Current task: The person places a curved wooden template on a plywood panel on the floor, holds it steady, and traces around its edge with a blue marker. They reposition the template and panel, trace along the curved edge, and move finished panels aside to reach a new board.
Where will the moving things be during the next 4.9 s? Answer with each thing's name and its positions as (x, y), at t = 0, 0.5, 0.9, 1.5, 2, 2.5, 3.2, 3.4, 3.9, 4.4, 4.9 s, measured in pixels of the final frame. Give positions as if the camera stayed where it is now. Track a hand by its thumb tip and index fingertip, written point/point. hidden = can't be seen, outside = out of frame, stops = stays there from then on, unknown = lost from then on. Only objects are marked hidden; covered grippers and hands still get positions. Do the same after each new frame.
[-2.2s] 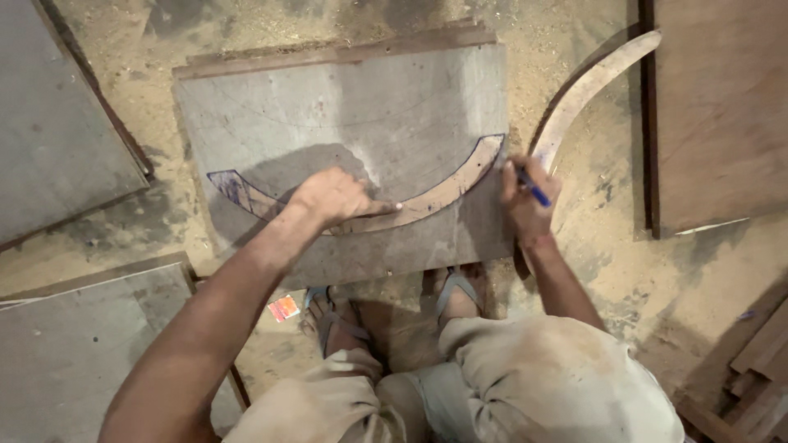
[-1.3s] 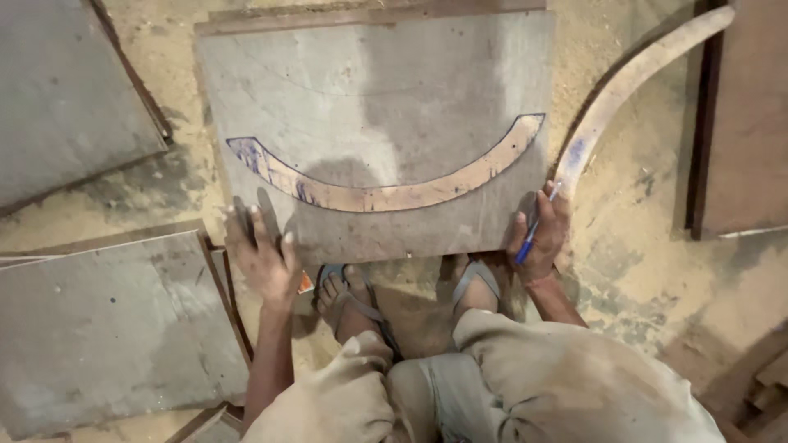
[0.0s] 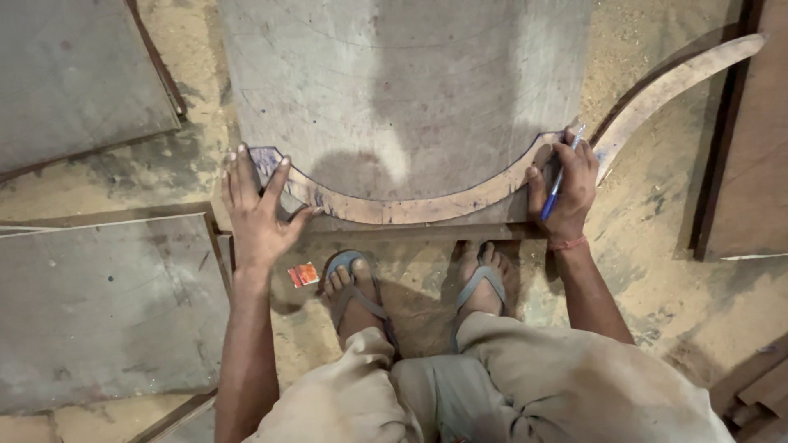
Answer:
curved wooden template with blue-inked edges: (406, 213) (422, 207) (425, 204) (408, 209) (408, 208) (419, 205) (408, 209) (410, 207) (410, 207) (418, 202) (403, 206)
blue pen: (560, 178) (560, 173) (563, 175) (561, 182) (562, 176) (560, 174) (558, 177) (557, 176) (557, 176) (486, 169) (279, 97)
left hand: (314, 209)/(285, 160) (318, 207)/(266, 151) (317, 200)/(252, 138) (309, 204)/(255, 144) (313, 204)/(255, 145) (316, 198)/(253, 141) (313, 200)/(256, 145) (312, 198)/(256, 149) (419, 256)/(399, 206) (413, 258)/(402, 197) (405, 249)/(395, 199)
right hand: (536, 166)/(557, 145) (533, 167)/(555, 142) (535, 165)/(558, 145) (537, 168)/(560, 144) (535, 165)/(559, 140) (523, 166)/(552, 145) (523, 168)/(555, 144) (506, 174)/(553, 144) (507, 173)/(554, 144) (450, 145)/(443, 118) (252, 121)/(247, 115)

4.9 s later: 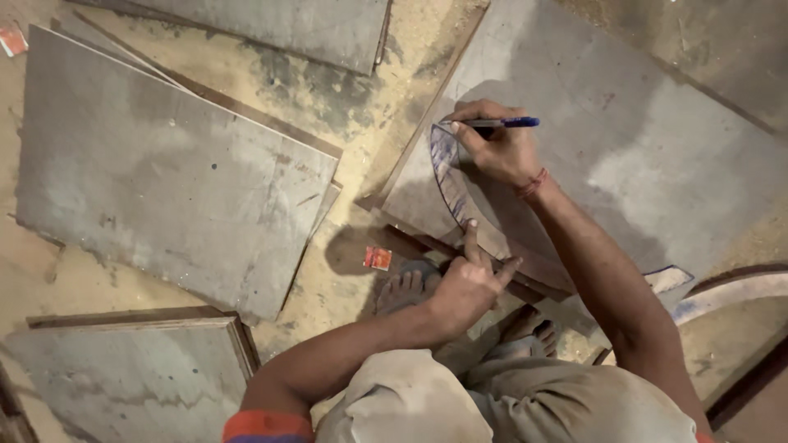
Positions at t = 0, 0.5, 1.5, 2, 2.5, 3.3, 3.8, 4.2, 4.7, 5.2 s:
curved wooden template with blue-inked edges: (511, 261) (511, 261) (518, 266) (514, 264) (514, 265) (522, 270) (533, 276) (523, 270) (533, 273) (534, 271)
blue pen: (495, 123) (497, 158) (621, 298) (693, 289) (736, 290) (724, 350) (711, 350) (674, 375) (684, 323) (677, 327)
left hand: (494, 299)/(515, 254) (493, 302)/(513, 254) (476, 282)/(512, 261) (494, 301)/(518, 266) (489, 301)/(516, 266) (480, 251)/(511, 259) (529, 272)/(505, 249) (513, 253)/(514, 260) (484, 225)/(528, 216) (492, 244)/(500, 229)
right hand: (455, 128)/(454, 119) (466, 149)/(465, 140) (597, 296)/(597, 286) (681, 292)/(677, 287) (707, 293)/(697, 282) (704, 315)/(713, 309) (699, 315)/(706, 312) (680, 330)/(692, 323) (667, 304)/(705, 294) (664, 303)/(701, 294)

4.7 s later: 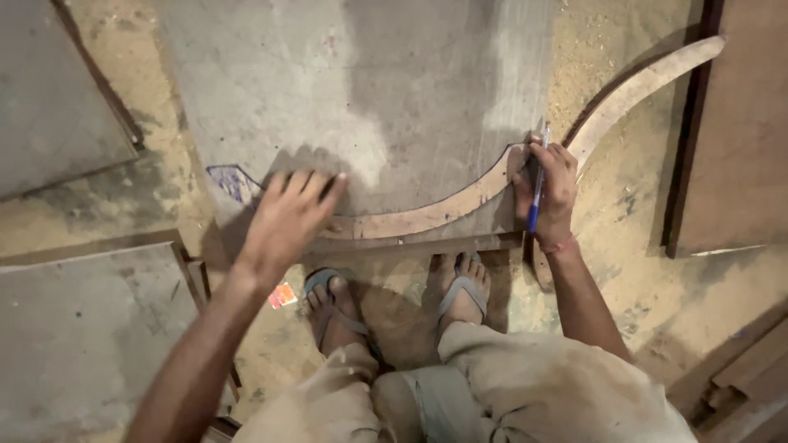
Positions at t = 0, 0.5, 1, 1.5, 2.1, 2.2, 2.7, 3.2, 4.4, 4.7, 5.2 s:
curved wooden template with blue-inked edges: (382, 225) (378, 224) (380, 221) (386, 218) (385, 223) (378, 224) (388, 224) (380, 227) (392, 215) (392, 217) (404, 206)
blue pen: (538, 182) (537, 189) (537, 194) (526, 181) (528, 187) (529, 187) (570, 211) (566, 195) (376, 288) (328, 265) (242, 226)
left hand: (315, 211)/(346, 178) (328, 224)/(321, 208) (317, 220)/(318, 207) (321, 218)/(313, 206) (349, 218)/(426, 218) (354, 227)/(427, 225) (355, 209)/(424, 223) (380, 220)/(413, 225) (390, 207)/(430, 213) (384, 207)/(433, 210) (427, 195)/(445, 186)
right hand: (519, 173)/(534, 146) (520, 173)/(535, 147) (512, 169)/(527, 146) (493, 173)/(520, 144) (498, 174)/(521, 147) (498, 174)/(523, 148) (556, 180)/(557, 168) (553, 164)/(552, 158) (364, 267)/(361, 249) (311, 254)/(297, 233) (230, 201)/(213, 188)

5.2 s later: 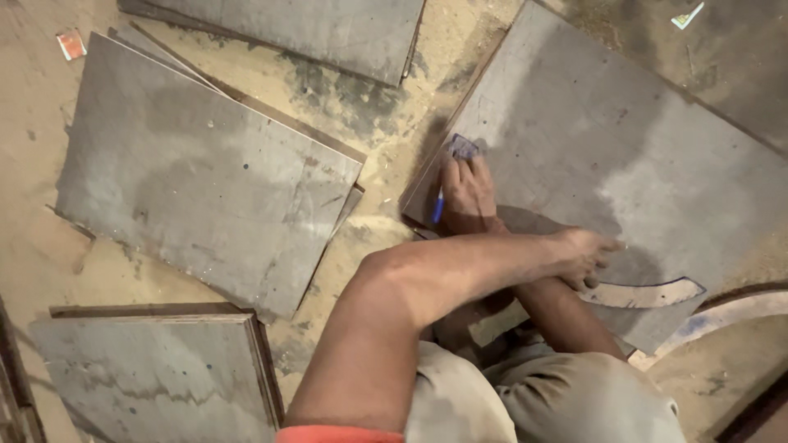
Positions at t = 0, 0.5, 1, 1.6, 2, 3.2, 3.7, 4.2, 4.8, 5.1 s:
curved wooden template with blue-inked edges: (542, 271) (538, 272) (544, 288) (587, 325) (758, 281) (615, 201) (474, 173) (434, 202) (519, 173) (526, 186)
blue pen: (440, 203) (440, 225) (599, 364) (608, 351) (683, 368) (601, 303) (526, 282) (540, 298) (579, 298) (577, 308)
gray plywood panel: (593, 178) (593, 178) (593, 178) (593, 178) (590, 201) (458, 166) (369, 187) (306, 199) (300, 199) (253, 198)
left hand: (575, 277)/(590, 279) (560, 275)/(577, 287) (548, 271)/(567, 288) (504, 230)/(554, 206) (444, 230)/(418, 188) (350, 258)/(314, 232) (307, 288)/(264, 281) (448, 254)/(416, 208) (446, 263)/(435, 221) (381, 294)/(380, 242)
right hand: (445, 178)/(444, 161) (444, 212)/(448, 203) (584, 329)/(584, 316) (593, 333)/(611, 311) (666, 342)/(706, 343) (597, 273)/(618, 265) (513, 267)/(522, 242) (512, 274)/(518, 253) (549, 276)/(561, 261) (548, 282)/(560, 268)

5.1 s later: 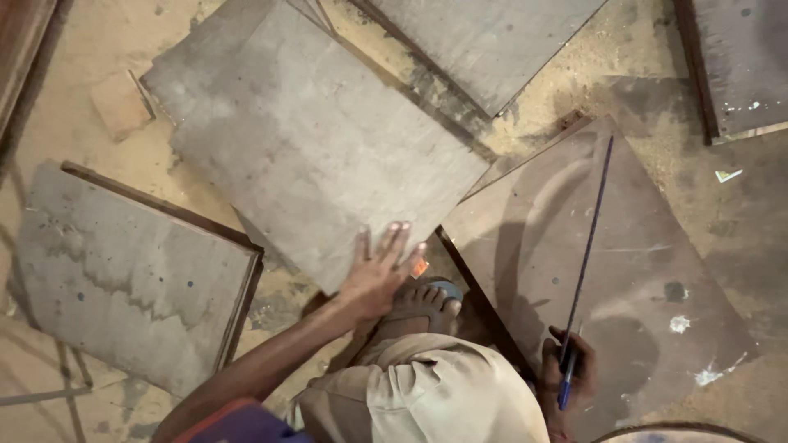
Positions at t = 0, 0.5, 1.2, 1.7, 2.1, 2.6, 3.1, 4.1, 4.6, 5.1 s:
curved wooden template with blue-inked edges: (592, 234) (575, 227) (714, 411) (725, 426) (725, 426) (725, 426) hidden hidden hidden hidden
blue pen: (569, 375) (560, 366) (663, 440) outside (643, 424) (656, 419) (639, 379) (597, 281) (530, 277) (522, 301)
gray plywood panel: (330, 154) (292, 130) (292, 119) (284, 112) stops
brown plywood panel with white paint splatters: (597, 283) (597, 283) (597, 283) (597, 283) (620, 277) (615, 275) (618, 330) (438, 253) (375, 254) (373, 247)
left hand: (396, 290)/(420, 241) (348, 269)/(331, 224) (334, 251)/(322, 212) (402, 262)/(405, 229) (465, 248)/(451, 203) (470, 261)/(459, 238) (453, 288)/(441, 274) (305, 266)/(300, 280) (375, 247)/(352, 207) (502, 164)/(474, 152)
right hand: (550, 342)/(565, 333) (542, 333)/(557, 325) (683, 399)/(703, 409) (698, 437)/outside (642, 404)/(661, 418) (646, 395)/(658, 407) (677, 387)/(672, 401) (572, 267)/(575, 279) (509, 259)/(510, 262) (505, 270)/(495, 279)

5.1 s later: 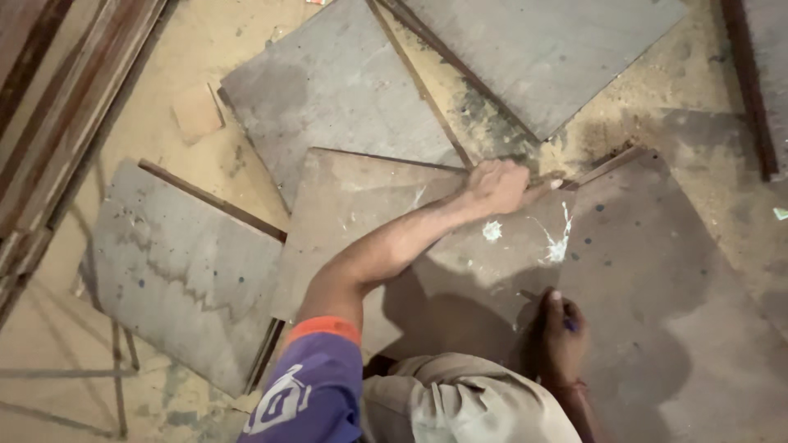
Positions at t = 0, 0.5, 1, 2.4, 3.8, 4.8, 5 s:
blue pen: (569, 325) (591, 342) (613, 348) hidden (623, 354) (560, 336) (562, 339)
brown plywood panel with white paint splatters: (425, 258) (337, 264) (250, 291) (185, 283) (183, 279) (187, 273) (186, 272)
left hand: (555, 187)/(524, 175) (423, 163)/(416, 160) (290, 190)/(280, 208) (268, 264)/(261, 253) (304, 284)/(274, 246) (319, 269)/(279, 235) (442, 246)/(436, 207)
right hand: (553, 292)/(540, 301) (562, 316)/(557, 308) (583, 311)/(580, 310) (603, 296)/(599, 290) (600, 323)/(599, 315) (527, 322)/(547, 313) (532, 325)/(550, 315)

